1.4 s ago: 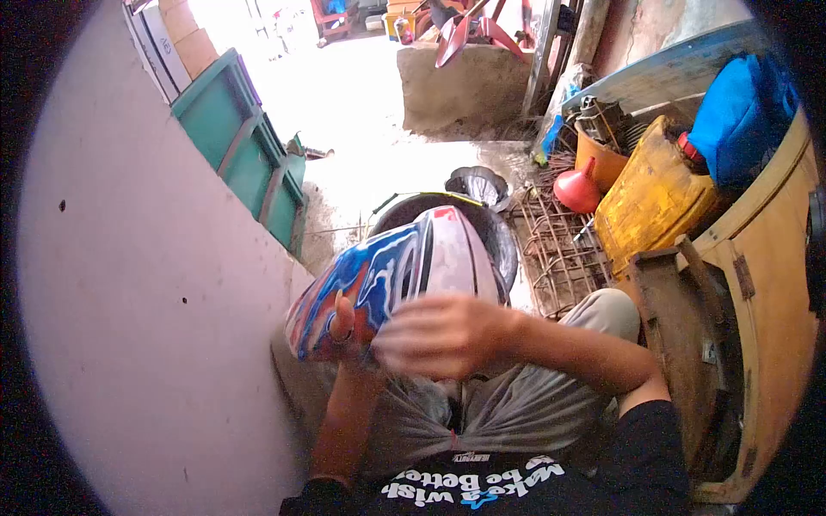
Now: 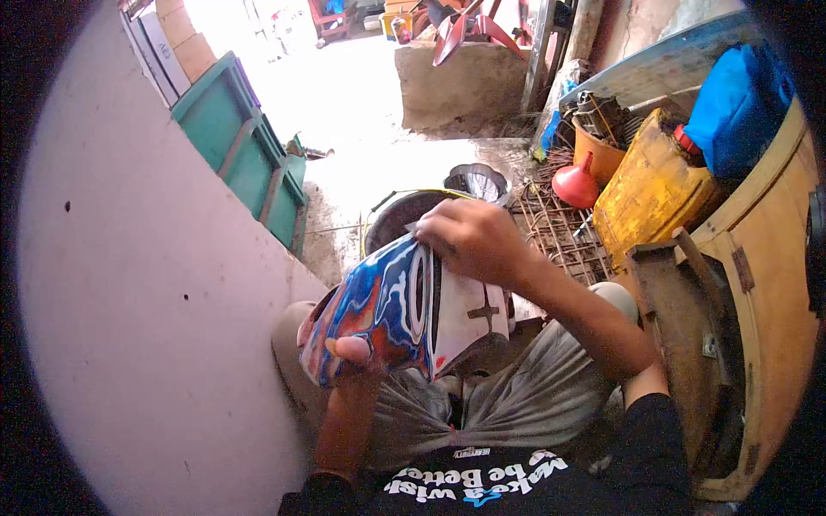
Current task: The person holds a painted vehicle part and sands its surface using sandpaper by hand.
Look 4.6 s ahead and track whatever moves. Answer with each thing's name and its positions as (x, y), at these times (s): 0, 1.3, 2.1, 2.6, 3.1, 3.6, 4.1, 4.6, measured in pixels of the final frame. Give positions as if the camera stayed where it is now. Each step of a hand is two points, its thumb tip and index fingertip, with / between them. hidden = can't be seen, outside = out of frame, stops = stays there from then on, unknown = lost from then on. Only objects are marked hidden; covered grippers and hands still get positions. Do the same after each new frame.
small piece of sandpaper: (414, 228) (412, 262) (401, 279) (389, 307) (407, 235) (358, 342) (392, 256) (395, 242)
right hand: (428, 248)/(422, 240) (421, 273)/(421, 265) (420, 285)/(414, 276) (408, 308)/(409, 303) (423, 251)/(412, 238) (398, 333)/(372, 328) (414, 273)/(400, 259) (413, 253)/(397, 242)

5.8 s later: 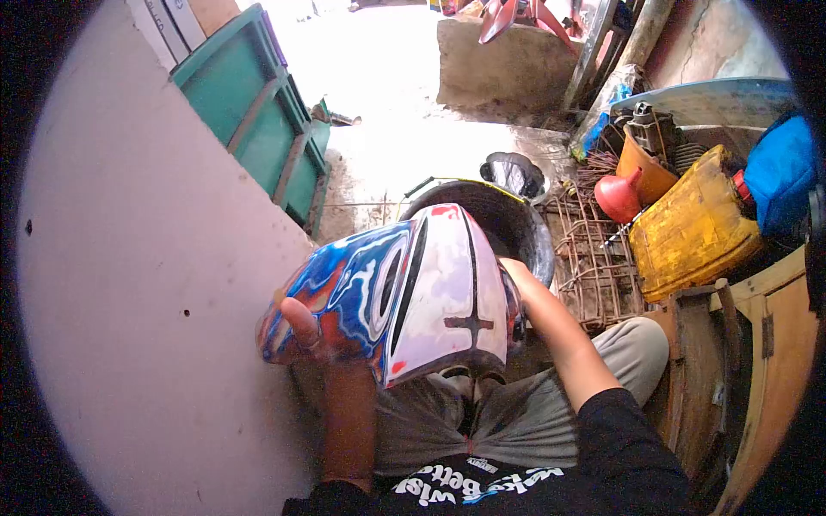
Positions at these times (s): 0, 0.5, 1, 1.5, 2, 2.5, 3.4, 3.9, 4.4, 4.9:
blue and white painted fairing panel: (394, 293) (392, 298) (391, 293) (416, 325) (433, 331) (419, 300) (423, 289) (430, 316) (420, 311) (435, 292)
small piece of sandpaper: (487, 209) (475, 203) (382, 337) (410, 292) (405, 264) (423, 323) (398, 362) (442, 272) (430, 298) (412, 355)
left hand: (275, 310)/(352, 244) (265, 316)/(350, 255) (296, 308)/(376, 252) (314, 334)/(398, 253) (351, 342)/(420, 262) (327, 313)/(407, 250) (325, 315)/(399, 261) (340, 330)/(415, 262) (320, 317)/(411, 263) (337, 313)/(408, 253)
right hand: (482, 268)/(485, 268) (468, 203)/(476, 201) (424, 332)/(395, 325) (437, 303)/(419, 283) (428, 284)/(405, 261) (448, 330)/(436, 319) (435, 351)/(417, 340) (460, 286)/(454, 276) (449, 307)/(442, 301) (440, 352)/(435, 342)

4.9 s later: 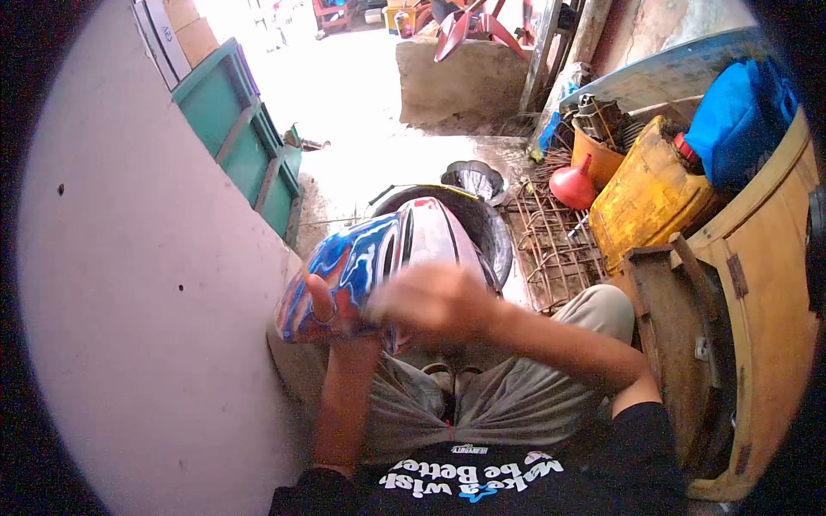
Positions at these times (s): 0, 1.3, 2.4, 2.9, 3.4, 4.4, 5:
blue and white painted fairing panel: (387, 261) (380, 268) (381, 270) (383, 264) (388, 279) stops
small piece of sandpaper: (370, 313) (388, 281) (392, 273) (386, 303) (404, 240) (417, 238) (407, 236)
right hand: (394, 310)/(389, 300) (408, 289)/(398, 281) (409, 276)/(399, 271) (407, 297)/(400, 294) (422, 253)/(414, 247) (430, 248)/(423, 243) (424, 243)/(407, 232)

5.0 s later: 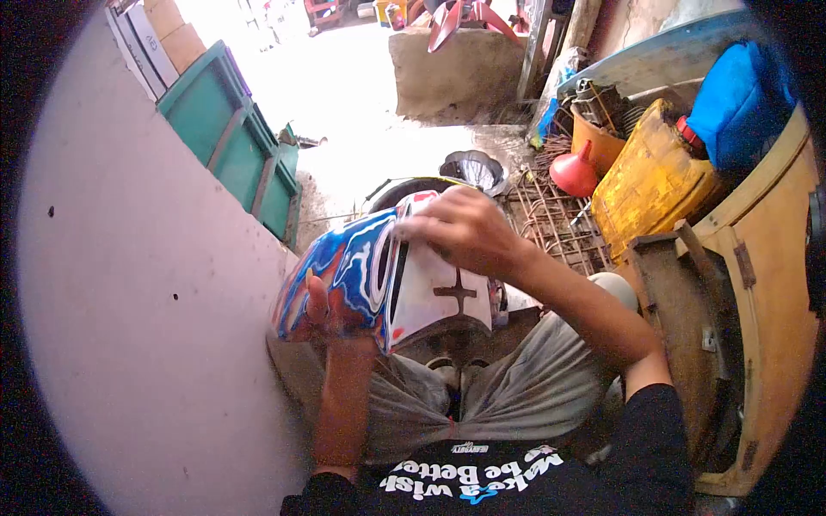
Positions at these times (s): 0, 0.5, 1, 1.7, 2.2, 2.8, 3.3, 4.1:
blue and white painted fairing panel: (387, 273) (384, 267) (383, 275) (379, 271) (383, 255) (375, 261) hidden hidden
small piece of sandpaper: (400, 232) (371, 348) (413, 228) (389, 265) (379, 314) (380, 318) (414, 223) (378, 354)
right hand: (418, 239)/(400, 228) (398, 329)/(386, 328) (425, 242)/(416, 231) (409, 276)/(396, 264) (403, 293)/(394, 282) (404, 313)/(390, 307) (422, 242)/(415, 237) (405, 335)/(396, 333)

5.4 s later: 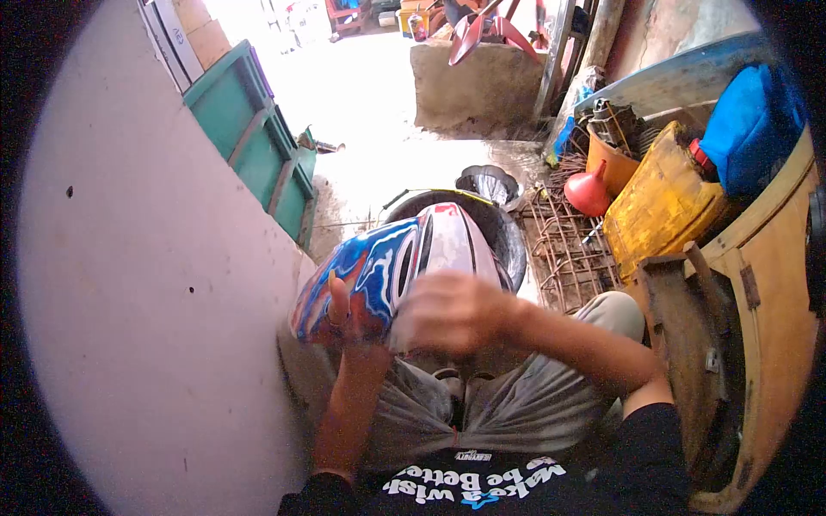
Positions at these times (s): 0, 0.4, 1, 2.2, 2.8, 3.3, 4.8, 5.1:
blue and white painted fairing panel: (400, 268) (395, 272) (399, 270) (404, 272) (401, 274) (405, 285) hidden (397, 277)
small piece of sandpaper: (398, 338) (399, 300) (398, 323) (388, 361) (386, 359) (434, 232) (400, 344) (399, 336)
left hand: (326, 285)/(390, 258) (317, 278)/(378, 244) (324, 282)/(379, 249) (330, 282)/(370, 254) (320, 279)/(383, 244) (329, 288)/(389, 249) unknown
right hand: (421, 335)/(417, 328) (424, 293)/(422, 287) (420, 317)/(412, 309) (412, 361)/(398, 357) (418, 311)/(409, 303) (445, 253)/(438, 246) (424, 342)/(411, 335) (419, 305)/(416, 299)

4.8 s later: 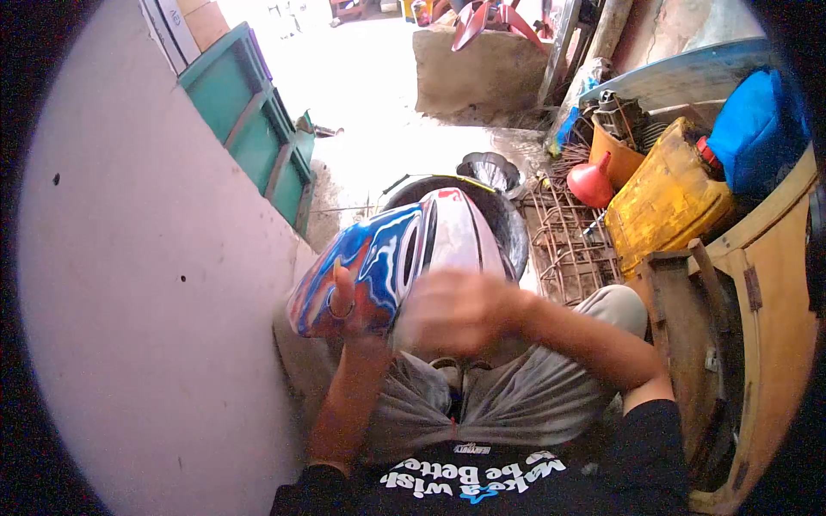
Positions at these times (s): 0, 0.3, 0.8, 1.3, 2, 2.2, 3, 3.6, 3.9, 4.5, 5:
small piece of sandpaper: (400, 335) (400, 327) (432, 234) (397, 334) (385, 346) (435, 224) (387, 341) (399, 292) (437, 227) (449, 216) (391, 332)
right hand: (425, 333)/(413, 325) (421, 294)/(418, 289) (446, 247)/(440, 239) (419, 323)/(402, 317) (411, 356)/(395, 348) (445, 251)/(436, 237) (422, 325)/(406, 318) (421, 298)/(409, 286) (452, 240)/(444, 234) (453, 236)/(449, 228) (413, 337)/(400, 335)

